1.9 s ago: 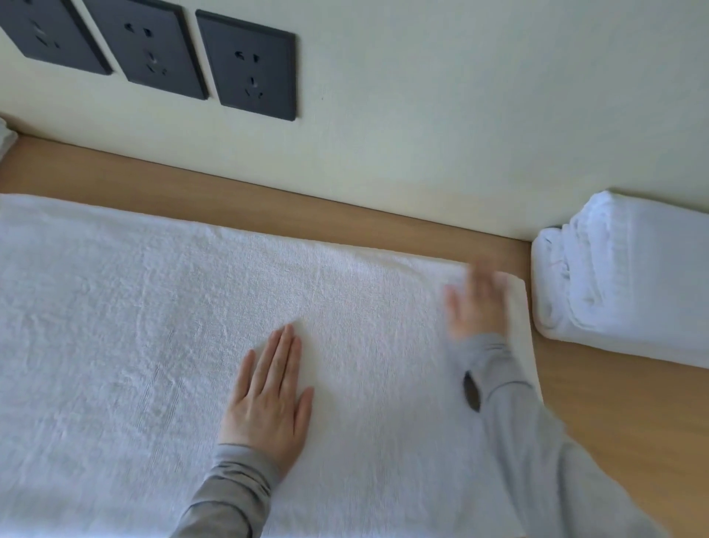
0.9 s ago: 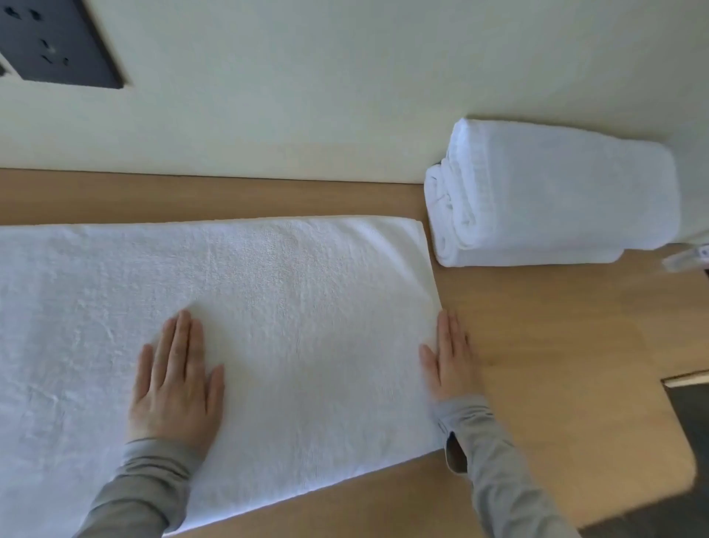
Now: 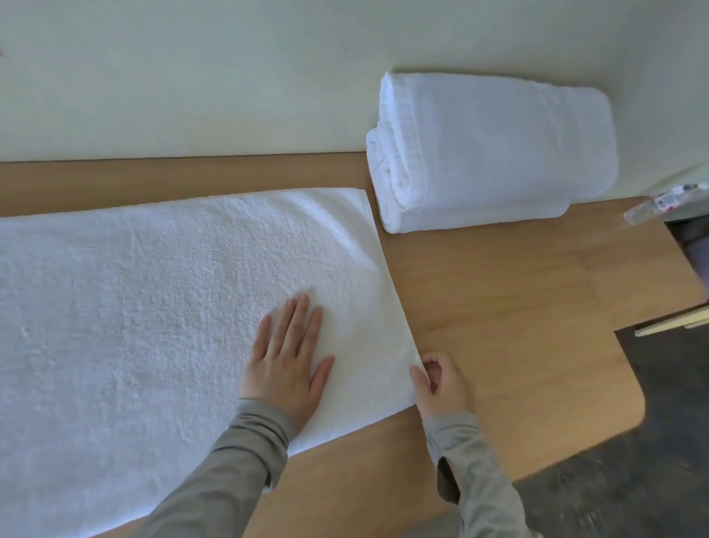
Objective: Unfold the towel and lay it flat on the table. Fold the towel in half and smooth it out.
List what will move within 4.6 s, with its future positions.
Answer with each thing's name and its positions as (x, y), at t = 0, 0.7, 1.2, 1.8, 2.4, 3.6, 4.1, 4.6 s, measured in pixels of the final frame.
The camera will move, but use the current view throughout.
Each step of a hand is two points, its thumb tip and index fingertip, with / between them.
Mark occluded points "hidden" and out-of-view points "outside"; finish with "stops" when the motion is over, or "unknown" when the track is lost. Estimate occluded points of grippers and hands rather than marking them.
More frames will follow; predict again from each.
white towel with embossed lettering: (83, 344) (82, 351) (82, 351) (82, 351) (102, 344) (72, 369) outside outside
left hand: (327, 355)/(312, 311) (328, 350)/(310, 315) (329, 357)/(313, 314) (326, 353)/(310, 313) (369, 378)/(310, 400) (261, 424)/(275, 427) unknown
right hand: (412, 369)/(419, 365) (310, 287)/(304, 250) (313, 225)/(311, 193) (361, 263)/(356, 232) (313, 208)/(311, 194) (242, 144)/(228, 129) outside outside

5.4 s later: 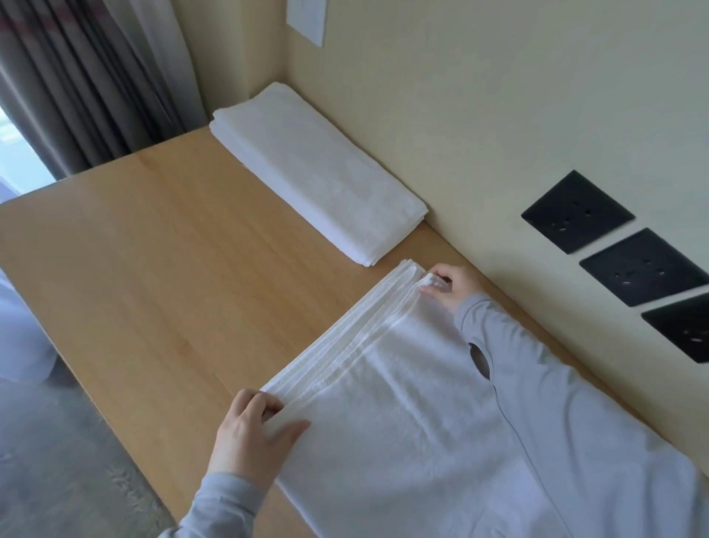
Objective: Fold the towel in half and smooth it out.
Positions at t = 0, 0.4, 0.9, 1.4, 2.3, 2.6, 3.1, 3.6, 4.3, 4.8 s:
white towel with embossed lettering: (421, 422) (416, 421) (418, 421) (410, 409) (409, 409) (406, 407) (404, 403) (414, 386) (400, 414) (400, 414)
left hand: (304, 425)/(287, 417) (272, 431)/(256, 441) (287, 427)/(270, 418) (262, 379)/(263, 390) (335, 341)/(310, 334) (318, 330)/(305, 333) (302, 343)/(284, 361) (329, 361)/(317, 350) (334, 370)/(314, 327) (451, 472)/(413, 415)
right hand: (420, 287)/(426, 286) (414, 273)/(417, 273) (419, 265)/(421, 267) (412, 255)/(417, 258) (336, 322)/(339, 313) (338, 311)/(349, 311) (381, 284)/(394, 280) (341, 379)/(332, 341) (416, 392)/(410, 350) (423, 461)/(409, 412)

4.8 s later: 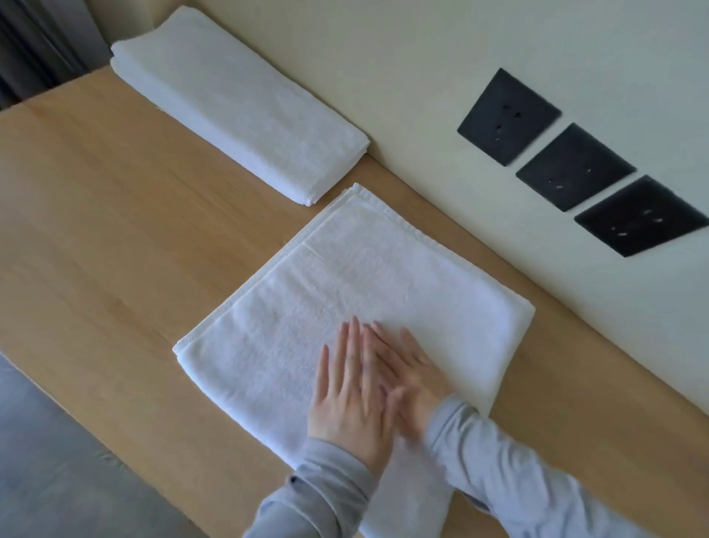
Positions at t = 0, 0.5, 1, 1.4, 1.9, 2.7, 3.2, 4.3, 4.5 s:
white towel with embossed lettering: (360, 338) (360, 338) (360, 338) (360, 338) (354, 347) (420, 404) (439, 440) (434, 430) (436, 434)
left hand: (396, 384)/(361, 341) (420, 417)/(374, 370) (464, 473)/(415, 413) (355, 414)/(307, 374) (266, 392)/(209, 393) (331, 361)/(296, 373) (377, 347)/(344, 310) outside/(338, 447) (278, 511)/(353, 442)
right hand: (374, 381)/(361, 341) (501, 317)/(498, 283) (450, 371)/(436, 330) (396, 343)/(386, 297) (426, 260)/(437, 247) (526, 360)/(558, 391) (568, 483)/(577, 480) outside outside

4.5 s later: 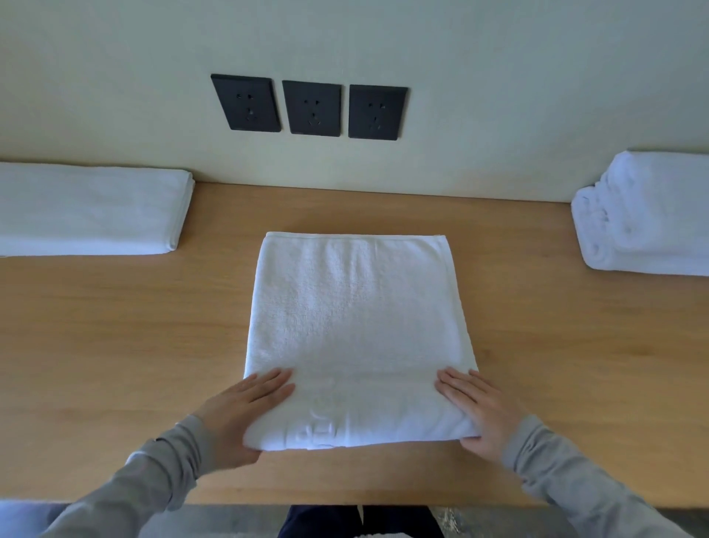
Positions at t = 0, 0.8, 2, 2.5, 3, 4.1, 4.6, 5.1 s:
white towel with embossed lettering: (360, 338) (361, 278) (355, 278) (355, 265) (355, 265) (354, 269) (362, 272) (355, 274)
left hand: (264, 455)/(292, 380) (265, 215)/(268, 230) (298, 203)/(267, 195) (360, 243)/(352, 213) (315, 246)/(303, 215) (284, 336)/(294, 263) (262, 216)/(257, 237) (258, 215)/(256, 234)
right hand: (460, 453)/(437, 390) (449, 224)/(450, 230) (436, 216)/(448, 232) (371, 240)/(370, 212) (410, 241)/(419, 215) (413, 322)/(420, 252) (448, 210)/(456, 230) (437, 214)/(445, 229)

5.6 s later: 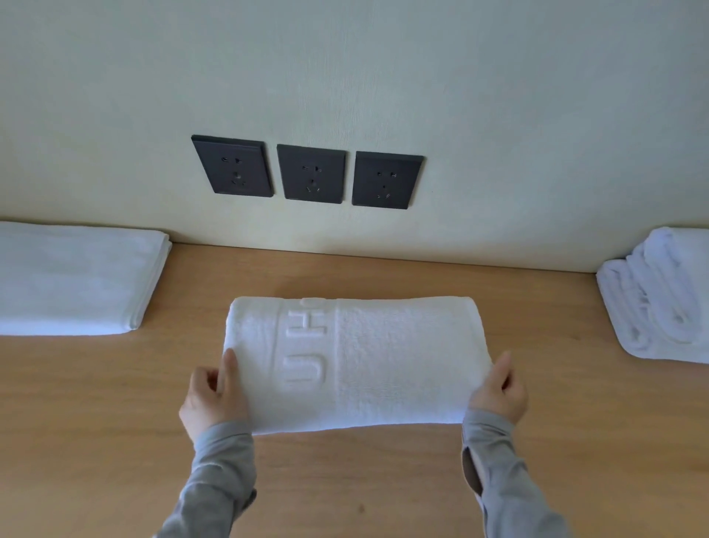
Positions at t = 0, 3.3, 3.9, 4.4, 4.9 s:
white towel with embossed lettering: (357, 362) outside outside (1, 265) outside
right hand: (506, 356)/(487, 382) (16, 286)/(51, 280) unknown

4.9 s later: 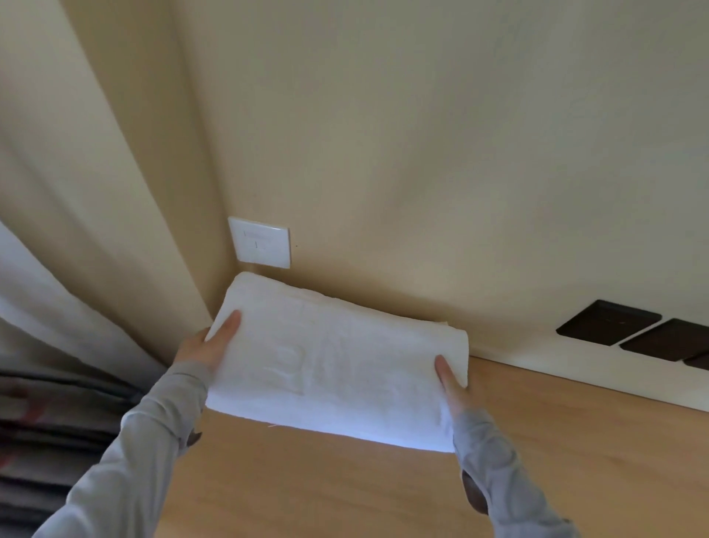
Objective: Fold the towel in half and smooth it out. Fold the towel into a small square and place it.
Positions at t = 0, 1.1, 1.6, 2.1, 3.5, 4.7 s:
left hand: (236, 310)/(226, 331) (252, 304)/(235, 335) (252, 300)/(234, 300) (297, 333)/(296, 293) (288, 340)/(288, 304) outside
right hand: (434, 356)/(437, 361) (462, 347)/(464, 378) (453, 339)/(465, 343) (411, 359)/(423, 324) (442, 370)/(453, 337) unknown

